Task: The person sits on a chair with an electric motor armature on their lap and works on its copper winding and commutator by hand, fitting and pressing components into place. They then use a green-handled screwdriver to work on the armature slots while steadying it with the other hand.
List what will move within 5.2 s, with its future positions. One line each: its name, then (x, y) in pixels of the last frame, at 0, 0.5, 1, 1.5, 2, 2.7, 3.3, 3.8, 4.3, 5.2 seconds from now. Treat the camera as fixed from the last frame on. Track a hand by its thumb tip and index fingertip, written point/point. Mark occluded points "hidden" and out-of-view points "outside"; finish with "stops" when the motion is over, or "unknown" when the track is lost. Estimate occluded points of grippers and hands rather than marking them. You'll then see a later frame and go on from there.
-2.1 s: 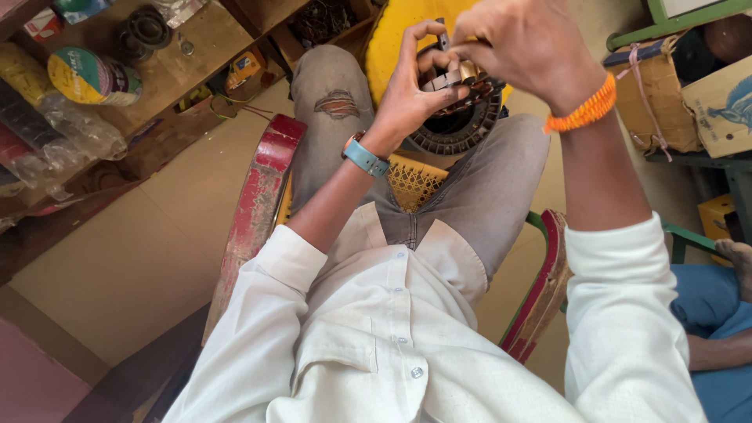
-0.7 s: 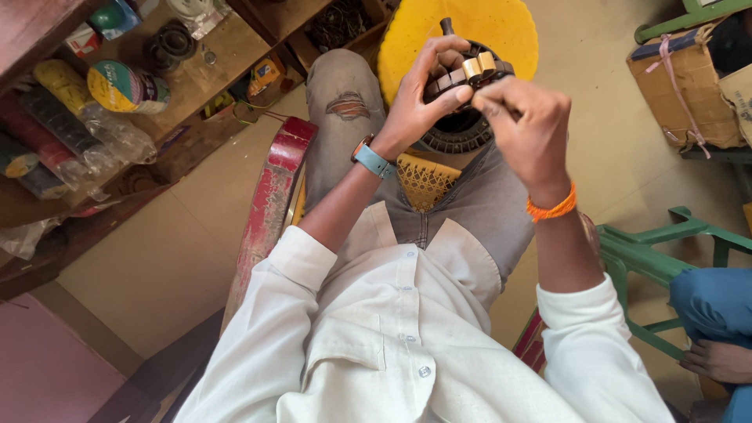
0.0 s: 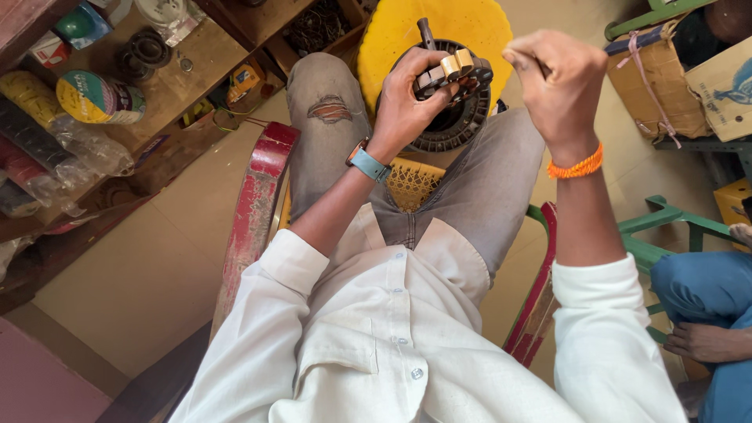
thin copper winding wire: (504, 54) (455, 37) (443, 60) (458, 126) (475, 51) (437, 40) (451, 127) (497, 54) (479, 45) (460, 64)
left hand: (451, 88)/(447, 63) (458, 90)/(439, 65) (452, 94)/(439, 39) (463, 95)/(441, 34) (454, 88)/(437, 69) (446, 81)/(432, 37) (462, 97)/(441, 42) (453, 88)/(435, 72) (458, 88)/(434, 72) (452, 91)/(441, 60)
right hand: (514, 51)/(514, 54) (459, 33)/(465, 28) (461, 57)/(467, 53) (465, 125)/(465, 122) (486, 49)/(487, 51) (453, 35)/(458, 29) (456, 126)/(455, 126) (509, 51)/(510, 54) (493, 43)/(495, 44) (466, 65)/(480, 64)

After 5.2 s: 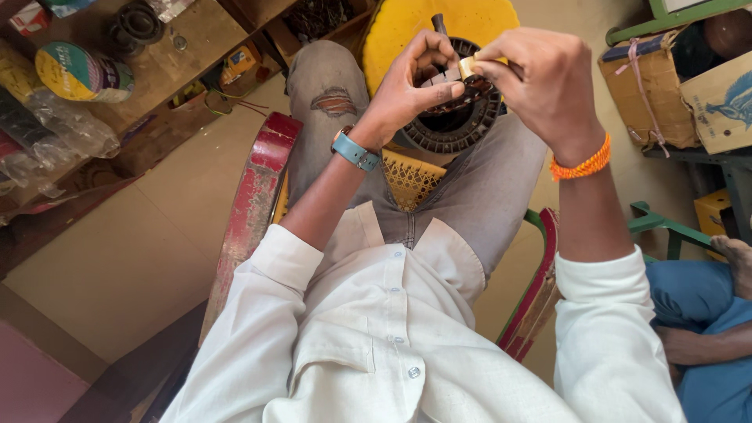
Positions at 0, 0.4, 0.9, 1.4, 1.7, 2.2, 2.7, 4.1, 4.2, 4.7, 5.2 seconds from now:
thin copper winding wire: (472, 65) (459, 136) (497, 49) (445, 39) (455, 50) (473, 97) (508, 61) (478, 93) (475, 104) (514, 85) (488, 40)
left hand: (460, 91)/(450, 58) (470, 98)/(456, 46) (464, 86)/(445, 68) (451, 76)/(439, 54) (450, 78)/(442, 48) (467, 94)/(455, 58) (461, 87)/(446, 71) (464, 87)/(453, 64) (464, 93)/(454, 65) (467, 89)/(451, 71) (470, 90)/(449, 72)
right hand: (477, 66)/(492, 66) (464, 133)/(469, 134) (509, 49)/(512, 50) (455, 31)/(458, 25) (473, 50)/(478, 47) (480, 96)/(482, 96) (516, 58)/(520, 58) (489, 90)/(492, 88) (481, 105)/(482, 105) (522, 84)/(522, 84) (497, 36)/(502, 39)

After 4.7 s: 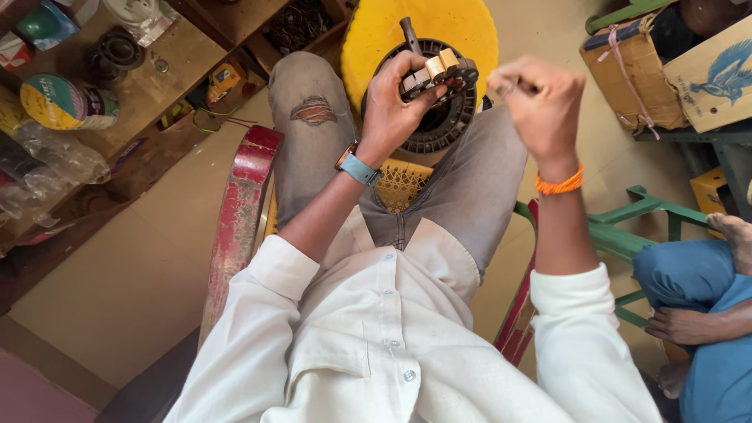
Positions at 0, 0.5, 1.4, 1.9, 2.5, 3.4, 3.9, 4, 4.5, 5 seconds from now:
thin copper winding wire: (489, 81) (458, 39) (444, 102) (487, 103) (468, 41) (407, 44) (403, 35) (403, 32) (444, 95) (452, 84)
left hand: (443, 89)/(426, 72) (447, 90)/(424, 73) (440, 94)/(426, 73) (443, 89)/(431, 71) (444, 93)/(439, 62) (444, 95)/(433, 74) (440, 99)/(438, 66) (439, 96)/(437, 68) (440, 93)/(429, 78) (430, 89)/(417, 73)
right hand: (496, 79)/(496, 79) (466, 35)/(472, 37) (448, 99)/(455, 99) (493, 102)/(492, 101) (478, 37)/(483, 38) (416, 44)/(414, 36) (403, 34)/(409, 21) (404, 33)/(414, 16) (444, 92)/(452, 93) (452, 85)/(457, 85)

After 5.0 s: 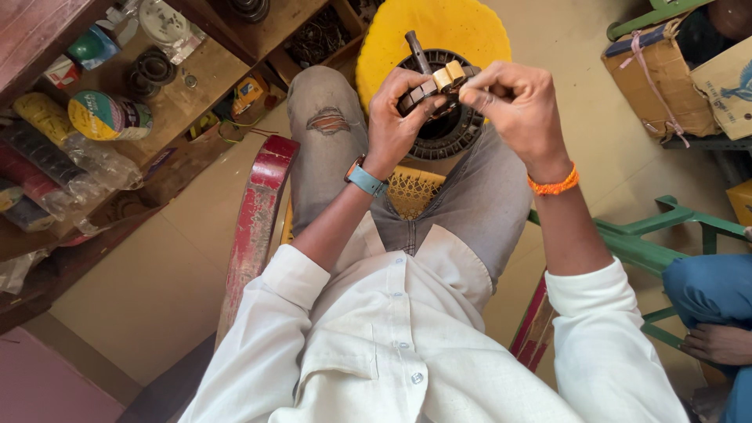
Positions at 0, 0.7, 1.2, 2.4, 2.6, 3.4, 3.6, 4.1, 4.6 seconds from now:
thin copper winding wire: (462, 94) (489, 75) (458, 51) (455, 135) (483, 123) (452, 34) (422, 52) (435, 62) (458, 142)
left hand: (441, 99)/(429, 84) (446, 97)/(429, 86) (450, 97)/(432, 82) (456, 107)/(433, 57) (454, 101)/(438, 58) (455, 98)/(449, 68) (455, 99)/(434, 72) (449, 102)/(418, 57) (449, 107)/(439, 72)
right hand: (462, 95)/(467, 95) (502, 69)/(500, 75) (470, 49)/(475, 46) (461, 130)/(466, 128) (487, 125)/(485, 123) (459, 34)/(467, 28) (426, 48)/(430, 40) (442, 67)/(457, 60) (462, 139)/(469, 135)

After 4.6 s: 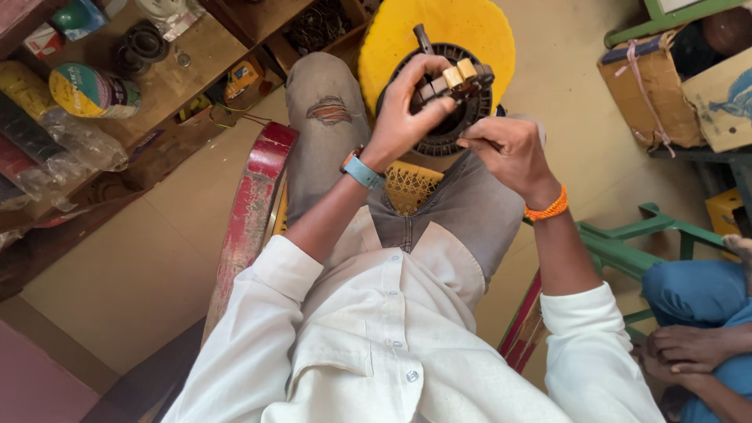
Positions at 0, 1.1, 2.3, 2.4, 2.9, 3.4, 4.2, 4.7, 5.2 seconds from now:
motor armature with metal shaft: (456, 81) (456, 80) (456, 80) (455, 78) (458, 79) (457, 82) (444, 95) stops
thin copper winding wire: (458, 141) (468, 34) (477, 130) (499, 105) (487, 57) (514, 73) (473, 116) (484, 98) (480, 104)
left hand: (452, 105)/(444, 68) (456, 92)/(437, 78) (457, 97)/(444, 55) (455, 94)/(445, 67) (456, 94)/(444, 75) (456, 95)/(445, 81) (444, 108)/(436, 89) stops
right hand: (462, 138)/(470, 135) (475, 33)/(485, 33) (484, 127)/(483, 129) (508, 99)/(507, 102) (492, 56)/(501, 57) (521, 72)/(521, 73) (484, 120)/(477, 124) (497, 92)/(486, 98) (483, 106)/(483, 106)

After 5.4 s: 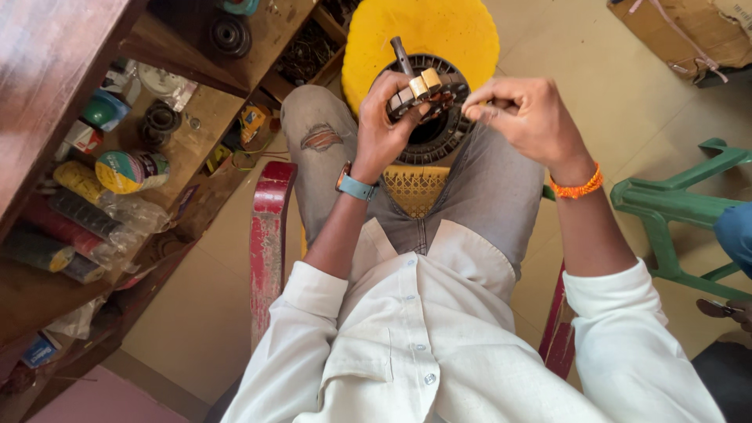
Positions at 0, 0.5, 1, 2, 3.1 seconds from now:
motor armature with metal shaft: (424, 93) (426, 91) (423, 89) (430, 92) (439, 84)
thin copper winding wire: (464, 112) (436, 58) (397, 60) (439, 126) (456, 80)
left hand: (427, 107)/(415, 90) (432, 105)/(417, 88) (420, 101)/(392, 64) (434, 106)/(394, 44) (444, 99)/(434, 72)
right hand: (474, 110)/(472, 106) (443, 55)/(454, 49) (405, 57)/(404, 46) (440, 127)/(452, 129) (458, 83)/(465, 78)

